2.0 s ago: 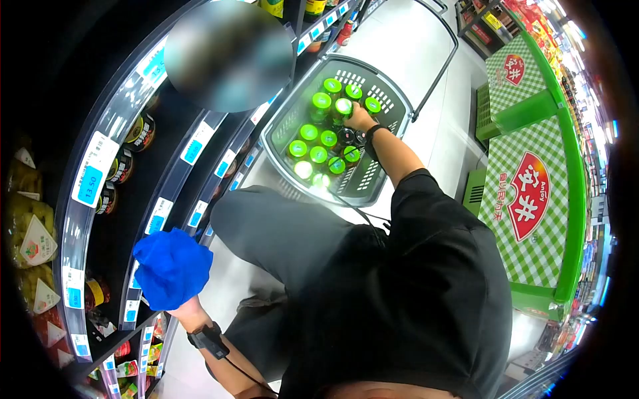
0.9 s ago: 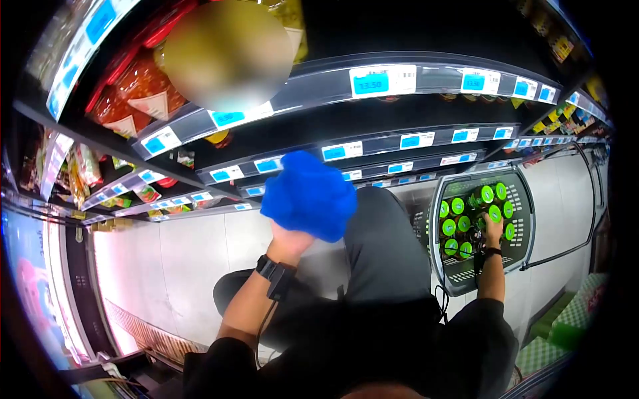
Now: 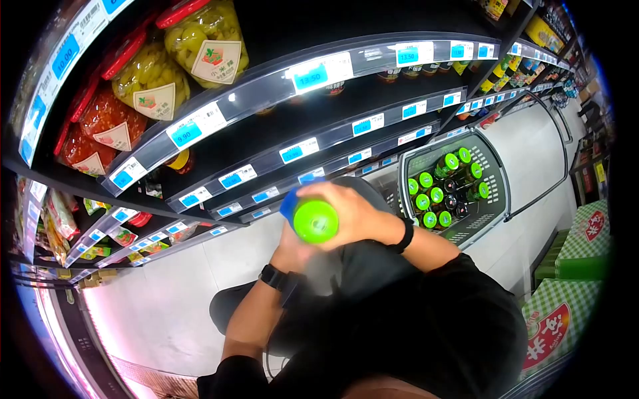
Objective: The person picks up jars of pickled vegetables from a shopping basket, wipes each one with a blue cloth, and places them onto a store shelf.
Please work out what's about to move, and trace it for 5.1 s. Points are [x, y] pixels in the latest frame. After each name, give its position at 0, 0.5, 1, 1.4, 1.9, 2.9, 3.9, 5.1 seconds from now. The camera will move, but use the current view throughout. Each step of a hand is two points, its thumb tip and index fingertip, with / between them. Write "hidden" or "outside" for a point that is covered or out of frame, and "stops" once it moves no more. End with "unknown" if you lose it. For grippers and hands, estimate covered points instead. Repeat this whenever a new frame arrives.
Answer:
blue cloth: [290, 205] [273, 193] [318, 239] [315, 247] [298, 241] [259, 227] [286, 201] [300, 204]
green-lidded pickle jar: [316, 221] [301, 182] [304, 202] [321, 207] [310, 201] [283, 184] [326, 133] [297, 10]
left hand: [300, 197]/[319, 189] [295, 205]/[290, 185] [291, 192]/[315, 187] [317, 230]/[313, 197] [246, 236]/[224, 217] [229, 193]/[261, 177] [270, 177]/[287, 170] [302, 184]/[308, 183]
right hand: [316, 243]/[306, 198] [302, 206]/[312, 168] [314, 214]/[324, 185] [309, 245]/[287, 207] [209, 293]/[173, 256] [255, 196]/[263, 162] [325, 126]/[330, 74] outside

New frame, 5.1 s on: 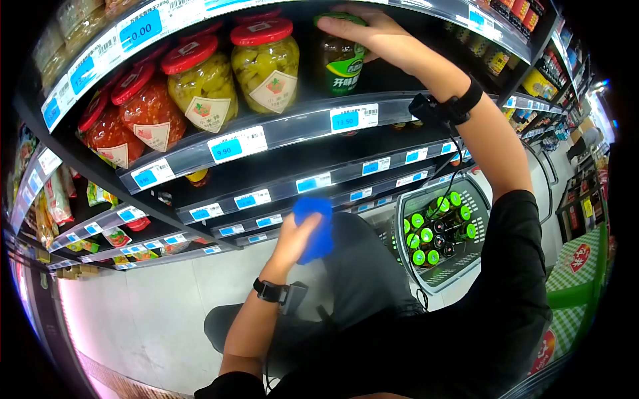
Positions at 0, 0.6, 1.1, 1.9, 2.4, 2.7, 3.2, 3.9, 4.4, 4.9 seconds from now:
blue cloth: [315, 229] [314, 225] [302, 229] [285, 234] [324, 237] [306, 231] [302, 225] [299, 222] [308, 220] [310, 225]
green-lidded pickle jar: [438, 207] [438, 207] [438, 207] [437, 208] [407, 215] [338, 243] [331, 224] [270, 248] [277, 241] [288, 247]
left hand: [319, 212]/[322, 211] [280, 211]/[311, 202] unknown

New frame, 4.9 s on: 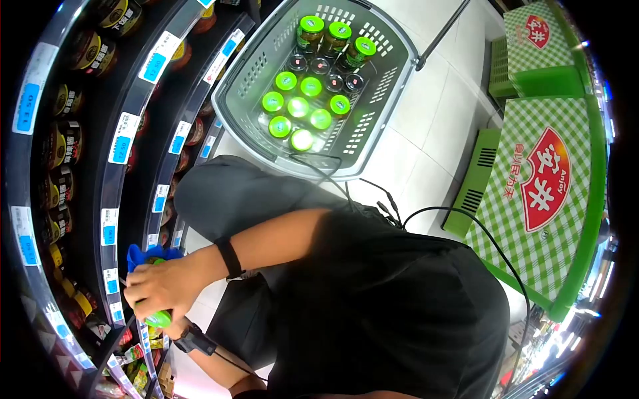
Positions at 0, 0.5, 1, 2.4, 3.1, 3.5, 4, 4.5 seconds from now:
blue cloth: [150, 255] [197, 285] [124, 296] [149, 310] [143, 312] [151, 285] [167, 272] [158, 272]
green-lidded pickle jar: [157, 297] [140, 292] [142, 312] hidden hidden hidden hidden hidden
green-lidded pickle jar: [359, 53] [359, 53] [359, 53] [359, 53] [359, 53] [359, 53] [361, 51] [333, 58]
left hand: [143, 291]/[149, 272] [143, 293]/[148, 275] [134, 299]/[135, 281] [121, 295]/[125, 296] [120, 313]/[118, 292] [132, 298]/[129, 276] [140, 291]/[148, 265] [135, 288]/[138, 260]
right hand: [169, 325]/[148, 317] [156, 321]/[103, 291] [166, 345]/[110, 315] unknown

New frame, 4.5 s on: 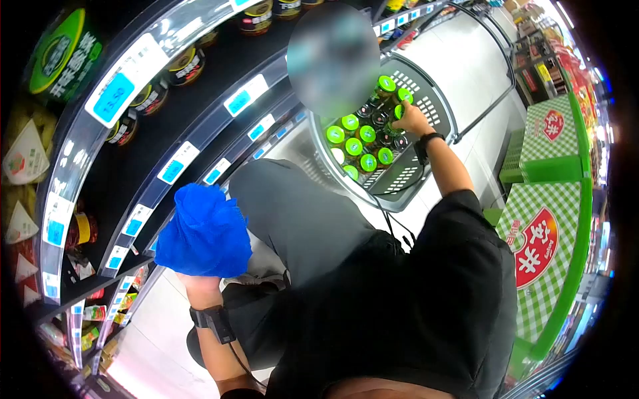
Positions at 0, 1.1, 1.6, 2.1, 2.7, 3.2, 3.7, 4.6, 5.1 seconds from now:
blue cloth: [204, 232] [173, 224] [168, 264] [210, 301] [189, 273] [121, 268] [130, 278] [154, 264] [181, 255]
green-lidded pickle jar: [398, 117] [199, 212] [172, 231] [182, 269] [154, 245] [142, 225] [166, 240] [154, 223] [108, 94]
left hand: [167, 238]/[186, 211] [161, 226]/[166, 211] [139, 244]/[154, 210] [148, 269]/[149, 234] [131, 246]/[139, 221] [113, 281]/[113, 246] [103, 269]/[120, 250] [124, 242]/[133, 214] [155, 220]/[168, 224]
right hand: [394, 125]/[402, 104] [201, 249]/[164, 216] [174, 282]/[123, 241] [188, 310]/[140, 315] [171, 288]/[102, 257] [162, 277]/[123, 215] [175, 267]/[127, 243] [164, 271]/[116, 211] [139, 142]/outside

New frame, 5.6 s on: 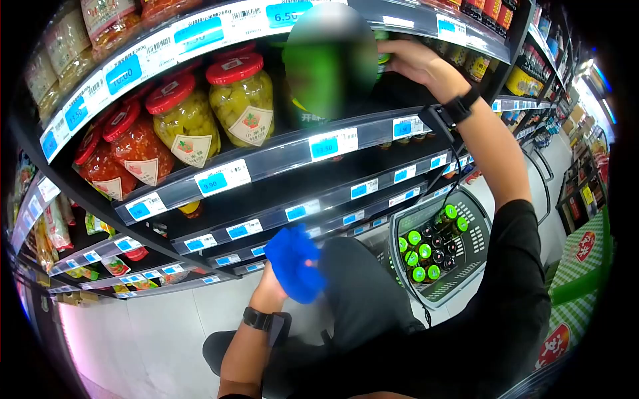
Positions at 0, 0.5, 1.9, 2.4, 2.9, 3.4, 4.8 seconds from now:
blue cloth: [296, 262] [291, 267] [284, 263] [304, 263] [310, 266] [332, 265] [267, 220]
green-lidded pickle jar: [364, 65] [320, 80] [317, 103] stops
green-lidded pickle jar: [457, 226] [457, 226] [457, 226] [458, 227] [459, 230] [432, 230] [259, 269]
left hand: [290, 231]/[302, 235] [284, 236]/[298, 240] [263, 251]/[281, 243] [310, 255]/[301, 239] [319, 254]/[312, 238] [335, 256]/[326, 239] [252, 244]/[245, 237]
right hand: [366, 47]/[358, 37] [345, 21]/[340, 27] [488, 123]/[478, 113] [451, 221]/[463, 224] [451, 231]/[467, 228] [430, 247]/[440, 210] [299, 274]/[313, 249]

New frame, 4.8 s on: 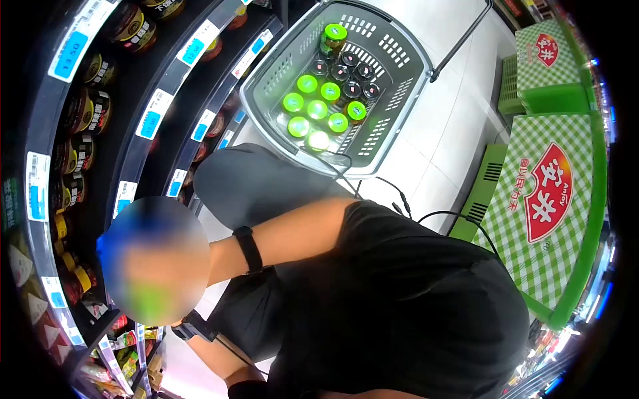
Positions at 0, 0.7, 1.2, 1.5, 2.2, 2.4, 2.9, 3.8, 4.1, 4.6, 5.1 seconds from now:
blue cloth: [118, 237] [202, 267] [180, 268] [169, 274] [134, 281] [120, 284] [136, 278] [104, 285] [116, 283] [132, 288] [139, 286]
green-lidded pickle jar: [148, 289] [137, 277] [140, 267] [142, 249] [137, 237] [134, 238] [132, 234] [152, 242] [157, 257] [81, 221] hidden
left hand: [123, 279]/[122, 268] [127, 280]/[134, 252] [122, 278]/[126, 248] [122, 269]/[125, 243] [108, 283]/[112, 252] [105, 291]/[108, 259] [113, 281]/[115, 255] [111, 297]/[109, 280] [99, 280]/[117, 272] [101, 283]/[107, 268] [104, 283]/[114, 263]
right hand: [155, 292]/[130, 280] [153, 295]/[115, 289] [147, 296]/[101, 276] [143, 289]/[106, 248] [132, 289]/[109, 249] [133, 293]/[104, 250] [127, 296]/[105, 249] [151, 288]/[113, 267] [159, 299]/[117, 280] [43, 264]/[55, 218] unknown

